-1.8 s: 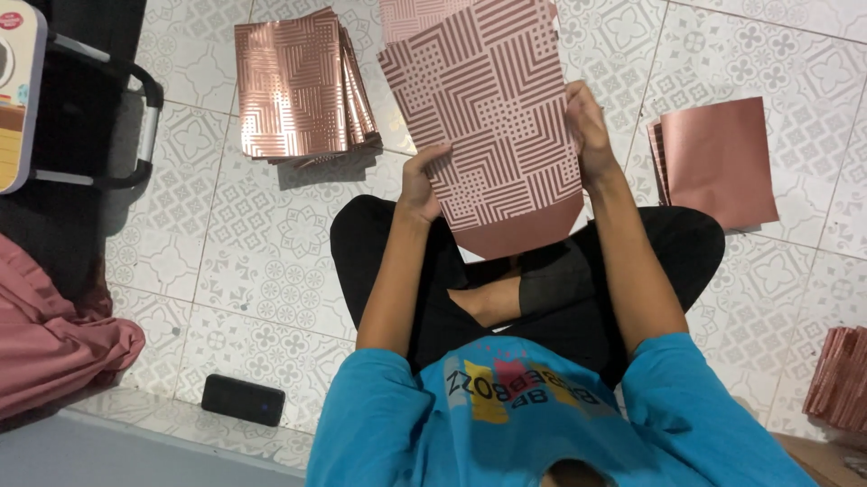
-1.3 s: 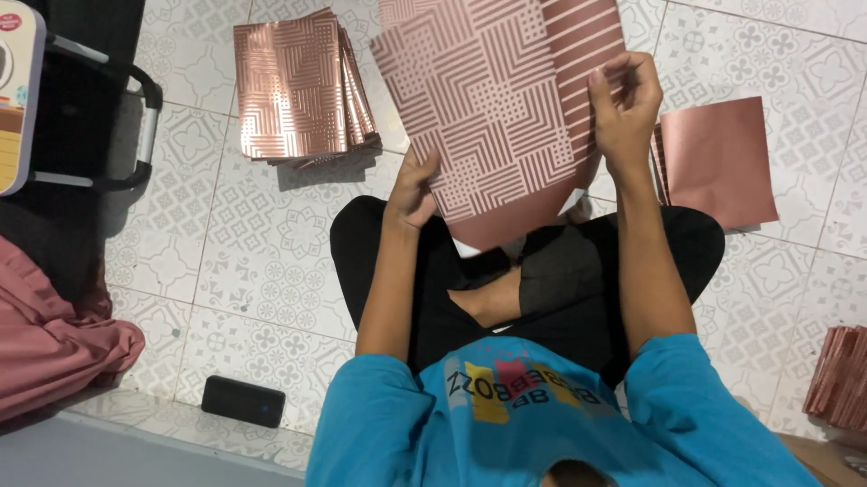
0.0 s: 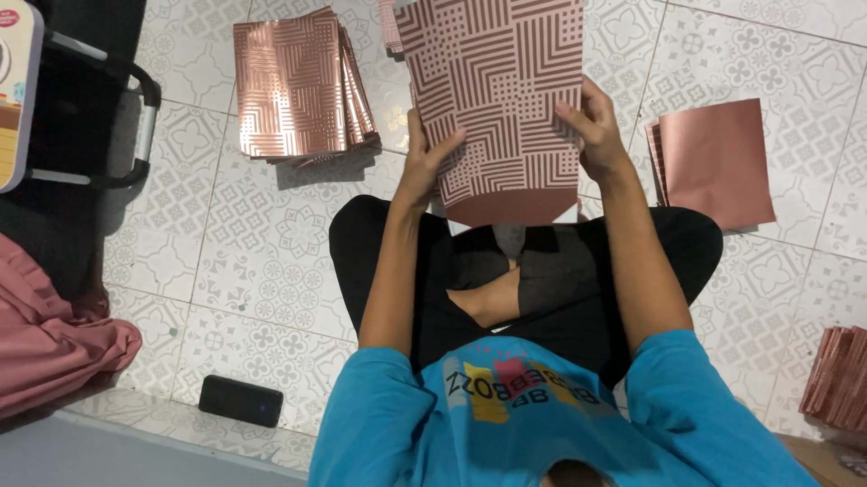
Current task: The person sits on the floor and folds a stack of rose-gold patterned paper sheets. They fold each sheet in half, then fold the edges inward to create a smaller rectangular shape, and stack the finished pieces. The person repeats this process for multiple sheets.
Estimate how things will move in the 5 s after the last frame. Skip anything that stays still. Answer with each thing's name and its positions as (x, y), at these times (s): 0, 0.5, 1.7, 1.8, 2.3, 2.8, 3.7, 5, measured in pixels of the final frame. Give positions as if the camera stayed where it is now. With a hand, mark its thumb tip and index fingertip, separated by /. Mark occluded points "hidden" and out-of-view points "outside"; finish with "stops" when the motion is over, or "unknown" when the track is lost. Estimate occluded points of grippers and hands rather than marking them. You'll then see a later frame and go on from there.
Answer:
rose-gold patterned paper bag: (499, 101) (500, 103) (496, 110) (497, 114) (489, 158) (491, 167) (502, 161) (534, 131)
left hand: (462, 133)/(433, 95) (452, 116)/(422, 98) (451, 120)/(441, 88) (440, 128)/(452, 104) (467, 132)/(483, 109) (441, 149)/(487, 116) (482, 156)/(473, 138) (450, 155)/(409, 147)
right hand: (556, 106)/(550, 87) (547, 92)/(572, 62) (518, 125)/(553, 75) (521, 115)/(632, 20) (519, 114)/(522, 121) (535, 142)/(544, 140) (565, 116)/(569, 25) (618, 53)/outside

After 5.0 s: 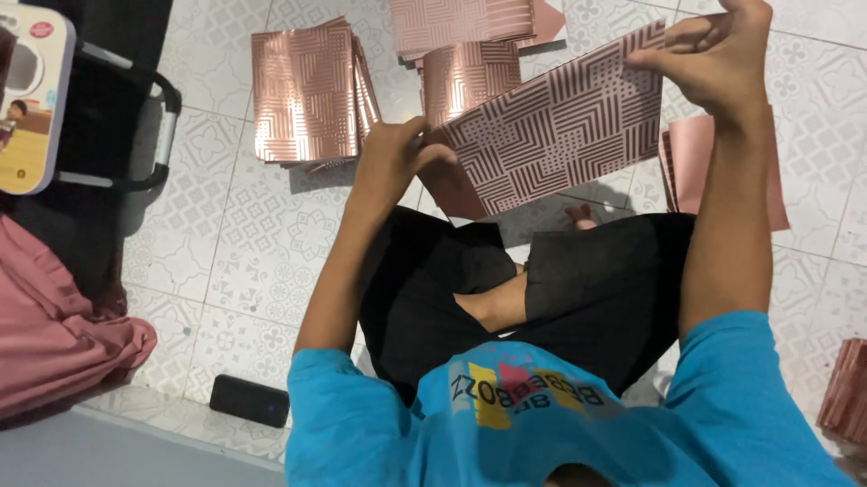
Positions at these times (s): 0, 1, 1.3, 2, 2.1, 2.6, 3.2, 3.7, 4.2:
rose-gold patterned paper bag: (542, 135) (529, 96) (504, 70) (520, 94) (514, 109) (489, 121) (486, 149) (532, 168) (542, 177)
left hand: (459, 159)/(418, 151) (425, 111)/(408, 86) (424, 121)/(397, 108) (360, 160)/(436, 140) (369, 169)/(429, 167) (455, 144)/(443, 124) (442, 145)/(422, 126) (474, 153)/(415, 94) (485, 161)/(487, 151)
right hand: (626, 59)/outside (623, 25)/(624, 23) (673, 69)/(591, 53) (548, 108)/(561, 75) (554, 109)/(568, 66) (526, 115)/(534, 100) (513, 142)/(514, 126) (517, 157)/(503, 143) (523, 159)/(542, 155)

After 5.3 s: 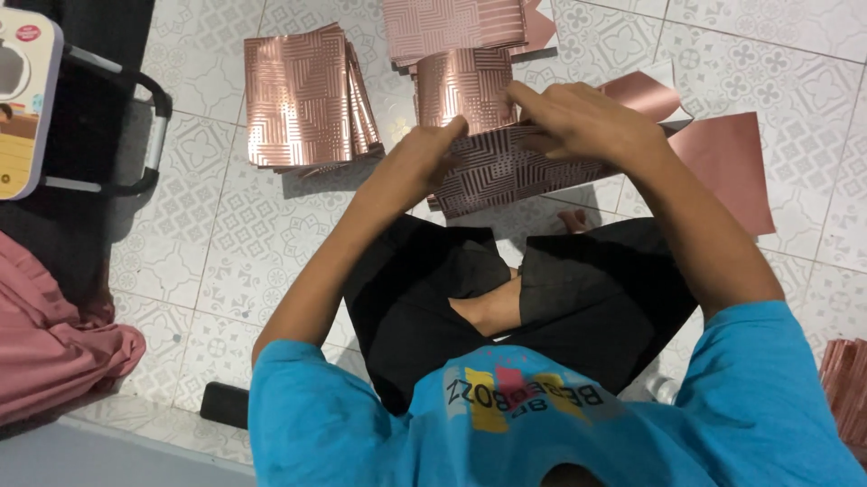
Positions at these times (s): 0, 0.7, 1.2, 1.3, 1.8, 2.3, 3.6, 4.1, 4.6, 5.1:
rose-gold patterned paper bag: (535, 162) (523, 166) (485, 161) (479, 158) (429, 152) (415, 152) (468, 91) (498, 90) (480, 74) (488, 74)
left hand: (454, 166)/(459, 145) (447, 152)/(437, 107) (444, 105)/(442, 91) (438, 96)/(434, 102) (377, 75)/(373, 83) (355, 77)/(351, 92) (405, 134)/(429, 123) (449, 134)/(414, 100) (471, 136)/(412, 39) (479, 134)/(474, 99)
right hand: (531, 146)/(514, 115) (526, 150)/(526, 135) (455, 127)/(460, 123) (447, 124)/(458, 119) (477, 166)/(481, 163) (489, 179)/(478, 156) (518, 180)/(524, 127) (539, 115)/(565, 86) (519, 122)/(489, 136) (491, 136)/(545, 69)

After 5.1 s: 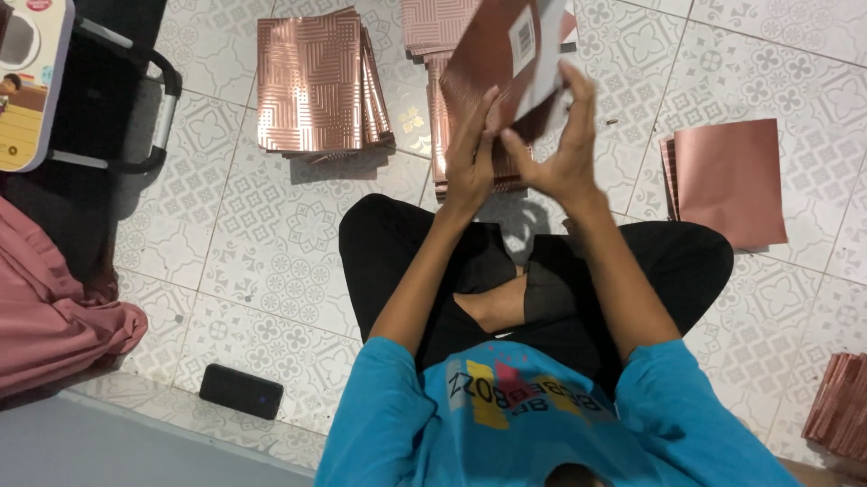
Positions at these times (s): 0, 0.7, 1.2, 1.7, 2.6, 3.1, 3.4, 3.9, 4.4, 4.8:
rose-gold patterned paper bag: (504, 68) (507, 88) (489, 92) (492, 93) (499, 93) (482, 86) (490, 85) (490, 84) (483, 86) (488, 81)
left hand: (492, 129)/(489, 93) (495, 112)/(484, 94) (465, 106)/(452, 106) (478, 125)/(473, 88) (493, 143)/(489, 91) (464, 137)/(472, 122) (490, 133)/(488, 121) (487, 129)/(478, 130) (481, 127)/(469, 130) (468, 111)/(478, 48)
right hand: (504, 131)/(563, 65) (532, 111)/(525, 89) (515, 135)/(473, 111) (532, 112)/(501, 73) (529, 127)/(489, 68) (499, 137)/(492, 121) (505, 126)/(497, 120) (485, 131)/(481, 123) (505, 117)/(509, 117) (536, 106)/(519, 116)

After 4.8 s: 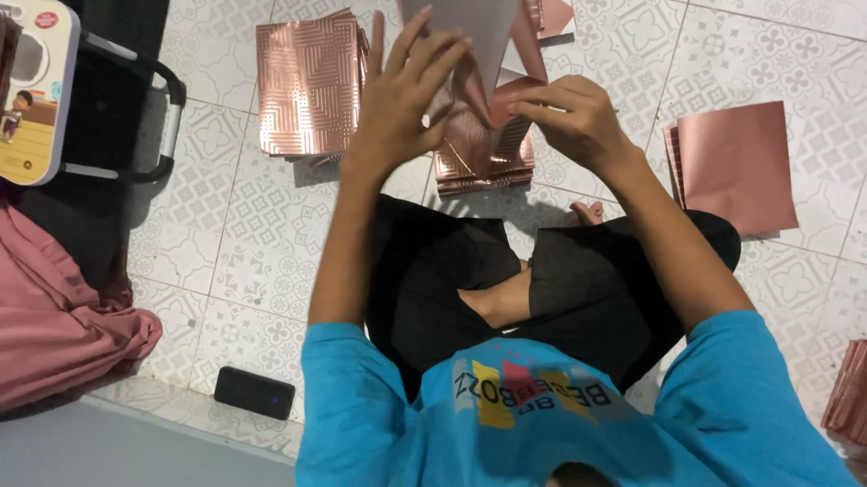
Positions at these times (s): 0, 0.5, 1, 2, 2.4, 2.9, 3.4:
left hand: (463, 106)/(469, 42) (451, 101)/(460, 98) (473, 101)/(471, 79) (463, 105)/(467, 111) (490, 91)/(477, 75) (456, 88)/(463, 82) (448, 49)/(438, 41)
right hand: (530, 97)/(513, 108) (489, 107)/(500, 85) (482, 100)/(488, 86) (510, 101)/(503, 97) (525, 97)/(519, 98) (487, 122)/(480, 112) (526, 85)/(515, 55)

